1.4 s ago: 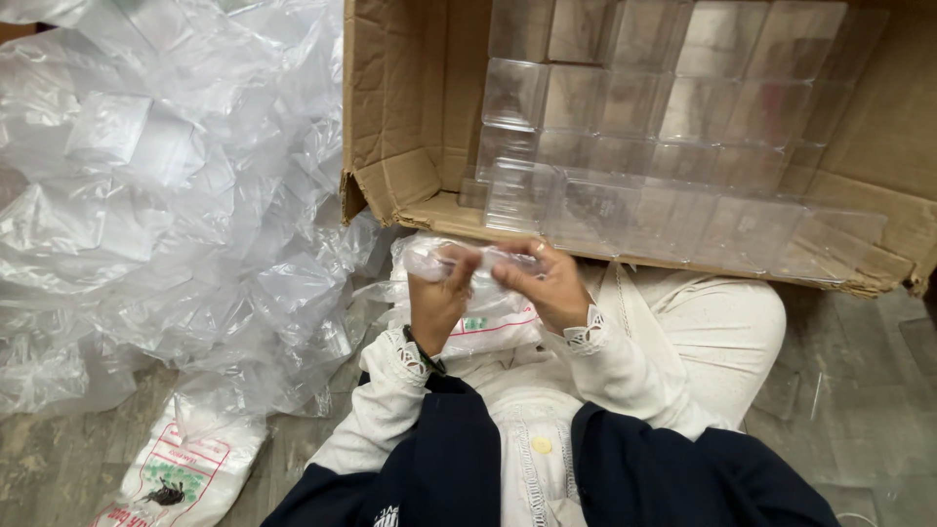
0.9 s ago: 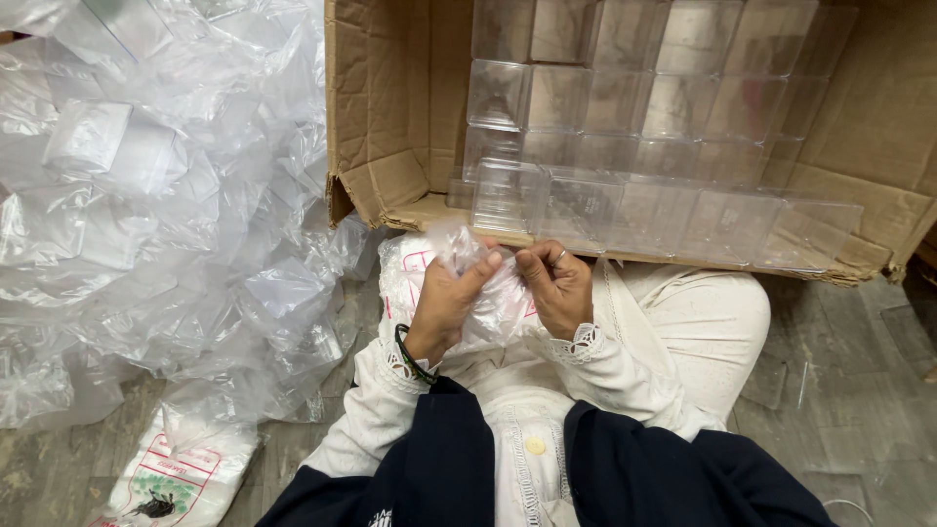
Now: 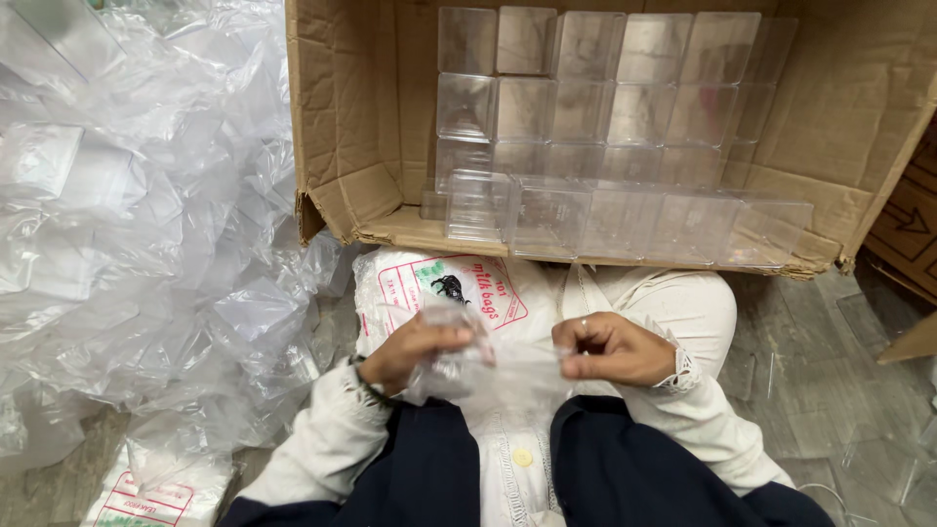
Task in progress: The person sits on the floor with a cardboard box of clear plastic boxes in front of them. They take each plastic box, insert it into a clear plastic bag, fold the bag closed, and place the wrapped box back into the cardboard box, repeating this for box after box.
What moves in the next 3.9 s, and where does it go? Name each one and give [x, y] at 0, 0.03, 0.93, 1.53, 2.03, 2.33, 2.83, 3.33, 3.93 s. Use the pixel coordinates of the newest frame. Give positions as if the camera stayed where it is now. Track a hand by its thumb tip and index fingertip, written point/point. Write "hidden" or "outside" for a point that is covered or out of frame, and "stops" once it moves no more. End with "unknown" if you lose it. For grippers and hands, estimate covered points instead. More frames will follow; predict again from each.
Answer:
clear plastic bag: [490, 373] [496, 369] [528, 233] [465, 307] [479, 357] [303, 320] hidden hidden hidden
clear plastic bag: hidden hidden hidden hidden hidden hidden [382, 280] [440, 272] [488, 285]
left hand: [462, 339]/[482, 342] [463, 328]/[483, 328] [479, 181]/[497, 176] [411, 258]/[416, 260] [430, 360]/[445, 336] [271, 297]/[278, 320] [358, 263]/[375, 243] [447, 257]/[450, 243] [484, 259]/[484, 285]
right hand: [567, 368]/[572, 364] [569, 361]/[576, 361] [576, 200]/[588, 202] [509, 258]/[505, 263] [437, 265]/[435, 271] [439, 296]/[442, 291] [405, 315]/[399, 297] [471, 262]/[469, 256] [525, 249]/[520, 261]

